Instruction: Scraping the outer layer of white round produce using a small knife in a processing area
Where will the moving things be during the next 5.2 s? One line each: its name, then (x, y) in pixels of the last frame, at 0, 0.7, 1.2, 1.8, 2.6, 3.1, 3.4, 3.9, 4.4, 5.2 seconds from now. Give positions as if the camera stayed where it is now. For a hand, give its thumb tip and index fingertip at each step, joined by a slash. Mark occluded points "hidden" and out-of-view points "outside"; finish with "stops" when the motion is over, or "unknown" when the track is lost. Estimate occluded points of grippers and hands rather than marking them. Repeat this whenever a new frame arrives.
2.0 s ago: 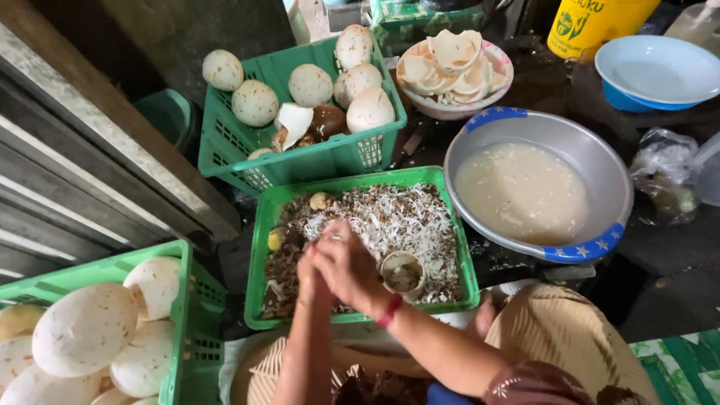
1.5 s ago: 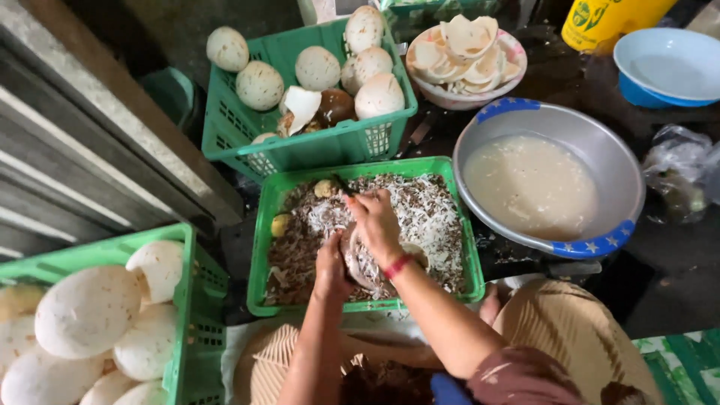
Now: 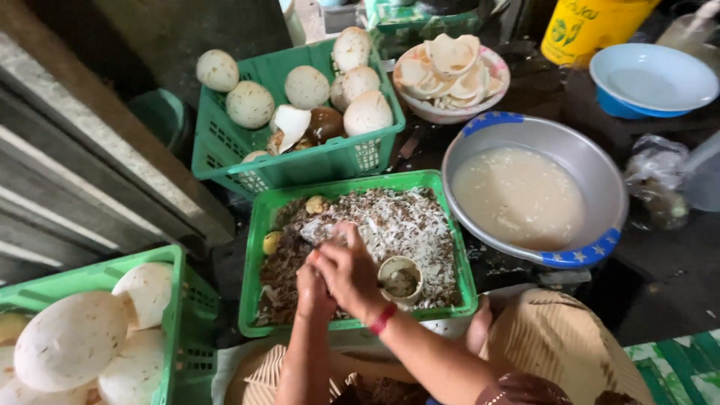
curved piece of white coconut flesh: hidden (341, 269) (351, 271) (373, 281) (332, 280) (325, 280) (326, 276) (308, 268) (255, 269) (360, 223)
small black peeling knife: hidden (344, 226) (368, 223) (388, 235) (459, 268) outside outside (631, 309) outside (477, 198)
left hand: (319, 247)/(335, 250) (319, 241)/(331, 249) (322, 244)/(345, 258) (374, 293)/(366, 271) (336, 284)/(330, 278) (324, 287)/(329, 276) (326, 286)/(334, 271) (307, 275)/(313, 257) (247, 287)/(257, 251) (360, 221)/(360, 220)
right hand: (312, 255)/(319, 259) (353, 224)/(343, 222) (347, 245)/(351, 232) (377, 252)/(379, 247) (447, 255)/(448, 247) outside outside (621, 322)/(608, 303) outside (471, 202)/(465, 200)

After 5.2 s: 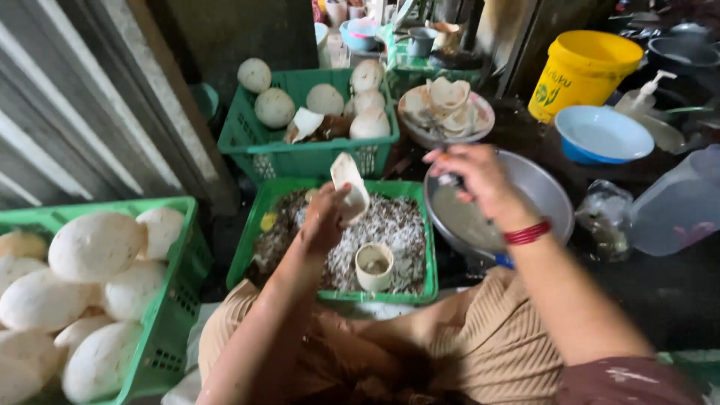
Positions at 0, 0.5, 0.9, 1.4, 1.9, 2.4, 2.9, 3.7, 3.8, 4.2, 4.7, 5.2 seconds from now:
curved piece of white coconut flesh: (350, 187) (355, 211) (336, 195) (347, 215) (352, 212) (349, 197) (344, 212) (351, 212) (349, 209) (345, 214) (345, 212) (321, 209)
small black peeling knife: (443, 158) (364, 166) (340, 176) (355, 170) (354, 174) (345, 176) (334, 177) (358, 165) (356, 164) (342, 172) (346, 181) (360, 161)
left hand: (351, 182)/(350, 187) (356, 198)/(357, 198) (334, 190)/(346, 180) (336, 212)/(339, 198) (352, 204)/(352, 198) (358, 189)/(359, 185) (345, 191)/(353, 195) (349, 204)/(354, 196) (346, 201)/(350, 195) (349, 203)/(349, 204) (344, 204)/(343, 201) (323, 199)/(315, 202)
right hand: (439, 158)/(435, 160) (357, 174)/(358, 176) (341, 182)/(338, 180) (353, 180)/(351, 184) (352, 180)/(353, 186) (343, 180)/(346, 187) (340, 188)/(336, 184) (358, 171)/(360, 176) (353, 175)/(355, 180) (346, 179)/(345, 178) (347, 184)/(348, 186) (345, 171)/(349, 175)

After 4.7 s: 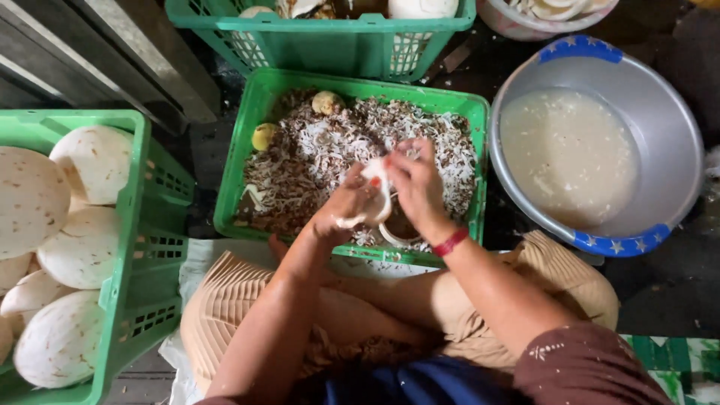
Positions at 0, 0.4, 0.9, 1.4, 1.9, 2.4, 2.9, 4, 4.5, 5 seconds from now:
curved piece of white coconut flesh: (376, 192) (340, 157) (312, 133) (351, 126) (387, 155) (381, 162) (388, 172) (386, 170) (383, 164) (379, 157)
small black peeling knife: (382, 152) (414, 139) (409, 145) (405, 150) (392, 117) (404, 119) (399, 142) (384, 141) (355, 160) (364, 145)
left hand: (375, 181)/(374, 172) (344, 145)/(333, 143) (315, 129)/(306, 126) (353, 136)/(355, 121) (393, 154)/(397, 126) (384, 163)/(394, 150) (403, 214)/(379, 164) (394, 199)/(382, 190) (399, 196)/(391, 196) (396, 195)/(386, 190)
right hand: (384, 160)/(384, 159) (385, 156)/(390, 158) (377, 339)/(361, 316) (408, 181)/(415, 167) (385, 136)/(390, 133) (399, 136)/(393, 132) (386, 164)/(380, 148) (384, 153)/(387, 159) (375, 157)/(376, 168) (384, 152)/(379, 158)

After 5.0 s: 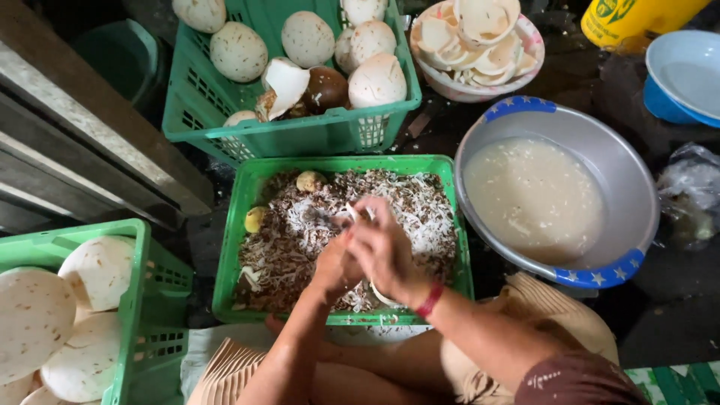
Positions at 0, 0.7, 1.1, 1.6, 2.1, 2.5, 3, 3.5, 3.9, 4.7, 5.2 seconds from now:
curved piece of white coconut flesh: (352, 225) (365, 235) (364, 224) (358, 238) (362, 234) (357, 233) (378, 247) (498, 323) (410, 290) (381, 252) (362, 227)
small black peeling knife: (333, 219) (361, 201) (329, 223) (338, 207) (352, 196) (322, 242) (422, 177) (415, 180) (411, 180) (361, 218) (335, 236)
left hand: (372, 257)/(363, 254) (371, 265)/(357, 255) (367, 264)/(353, 259) (366, 263)/(355, 256) (372, 268)/(352, 261) (366, 265)/(353, 260) (398, 287)/(388, 281) (495, 353)/(488, 334) (421, 326)/(417, 304) (398, 267)/(392, 262) (393, 266)/(384, 259)
right hand: (351, 222)/(349, 227) (362, 214)/(360, 218) (352, 225)/(353, 228) (357, 218)/(353, 216) (359, 214)/(359, 220) (349, 238)/(346, 241) (413, 159)/(399, 168) (404, 159)/(390, 177) (410, 157)/(391, 176) (364, 226)/(366, 228) (354, 233)/(359, 243)

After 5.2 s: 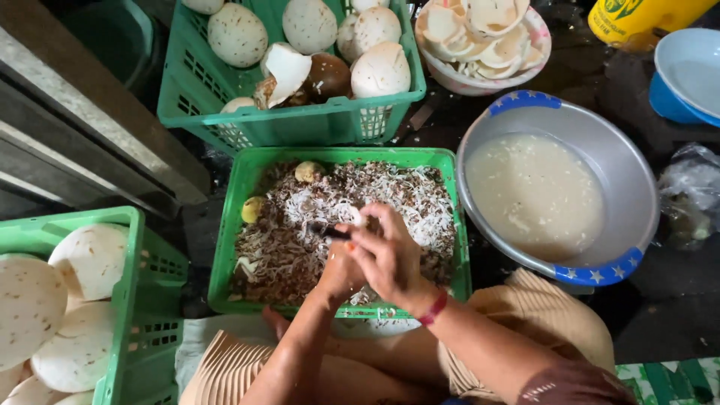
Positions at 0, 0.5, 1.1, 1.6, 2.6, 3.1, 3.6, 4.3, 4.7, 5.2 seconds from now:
curved piece of white coconut flesh: (358, 223) (356, 223) (357, 226) (349, 222) (332, 211) (342, 227) (348, 217) (354, 249) (343, 238) (344, 243)
small black peeling knife: (331, 232) (345, 208) (321, 231) (352, 211) (351, 202) (351, 199) (349, 203) (356, 202) (322, 244) (347, 218)
left hand: (390, 263)/(380, 255) (386, 262)/(375, 255) (383, 259)/(374, 259) (385, 262)/(366, 266) (351, 241)/(342, 223) (366, 254)/(352, 216) (369, 247)/(364, 218) (378, 273)/(364, 235) (380, 270)/(361, 238) (377, 271)/(363, 241)
right hand: (350, 229)/(355, 238) (348, 219)/(346, 222) (346, 229)/(349, 235) (347, 222)/(343, 220) (348, 209)/(345, 202) (368, 203)/(363, 198) (355, 219)/(345, 214) (354, 222)/(355, 231) (346, 246)/(345, 249) (342, 235)/(345, 247)

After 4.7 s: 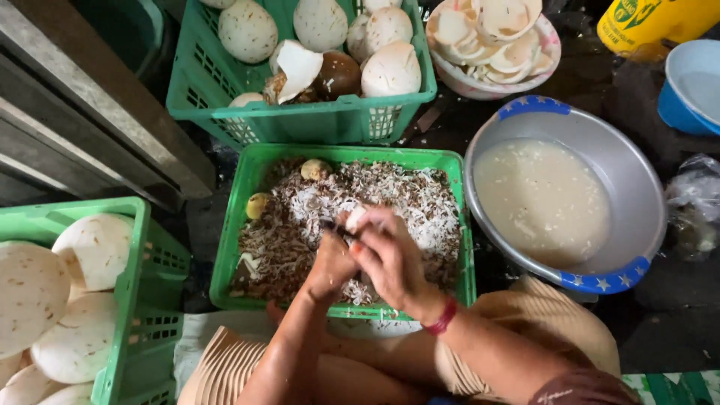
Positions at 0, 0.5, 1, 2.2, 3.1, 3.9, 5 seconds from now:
curved piece of white coconut flesh: (356, 223) (355, 230) (371, 229) (357, 235) (366, 225) (360, 227) (360, 237)
small black peeling knife: (335, 228) (360, 203) (372, 176) (348, 208) (360, 187) (359, 203) (334, 215)
right hand: (359, 231)/(357, 234) (355, 220)/(357, 233) (371, 201)/(375, 209) (359, 214)/(356, 206) (362, 207)/(359, 209) (364, 211)/(359, 217) (358, 212)/(358, 215)

